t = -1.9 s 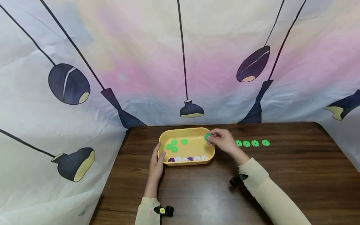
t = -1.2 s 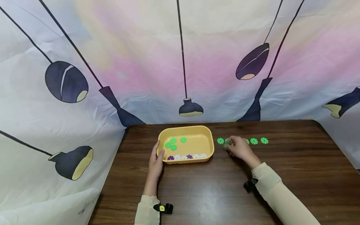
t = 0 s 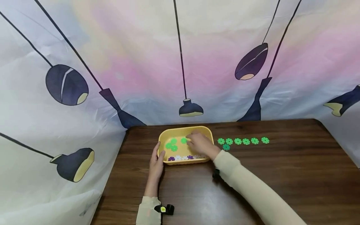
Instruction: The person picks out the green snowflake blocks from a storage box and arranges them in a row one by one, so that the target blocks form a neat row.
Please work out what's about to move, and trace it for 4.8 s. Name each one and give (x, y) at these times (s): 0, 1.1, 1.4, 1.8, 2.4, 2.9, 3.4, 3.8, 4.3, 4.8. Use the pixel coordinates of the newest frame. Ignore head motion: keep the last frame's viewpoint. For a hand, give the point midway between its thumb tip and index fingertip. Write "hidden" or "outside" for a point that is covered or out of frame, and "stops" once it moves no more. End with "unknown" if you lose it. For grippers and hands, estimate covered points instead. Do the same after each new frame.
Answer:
light green snowflake block: (184, 141) (186, 141) (205, 138) (231, 144) (237, 151) (235, 149) stops
light green snowflake block: (174, 148) (174, 148) (174, 148) (174, 148) (174, 148) (174, 148) (174, 148) (174, 148) (183, 148) (183, 147)
right hand: (183, 142) (182, 142) (200, 138) (227, 143) (233, 150) (232, 148) (224, 142) (175, 146) (178, 153) (176, 149)

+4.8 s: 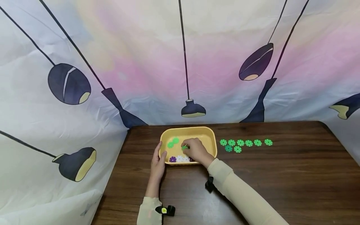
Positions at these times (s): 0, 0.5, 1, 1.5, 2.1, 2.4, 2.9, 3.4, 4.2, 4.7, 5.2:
light green snowflake block: (184, 148) (187, 146) (208, 136) (236, 142) (247, 149) stops
light green snowflake block: (175, 141) (175, 141) (175, 141) (175, 141) (175, 141) (175, 141) (175, 141) (183, 147) (195, 142) (245, 144) (256, 149)
right hand: (178, 149) (182, 147) (203, 138) (231, 142) (243, 149) (242, 148) (183, 142) (179, 149) (190, 145) (239, 143) (250, 148)

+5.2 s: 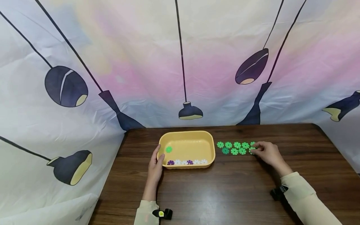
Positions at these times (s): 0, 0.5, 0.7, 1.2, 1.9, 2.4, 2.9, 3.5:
light green snowflake block: (169, 149) (169, 149) (169, 149) (168, 149) (175, 146) (213, 145) (251, 147) (262, 150)
right hand: (247, 150) (245, 146) (229, 138) (164, 152) (168, 149) (208, 144) (246, 144) (257, 149)

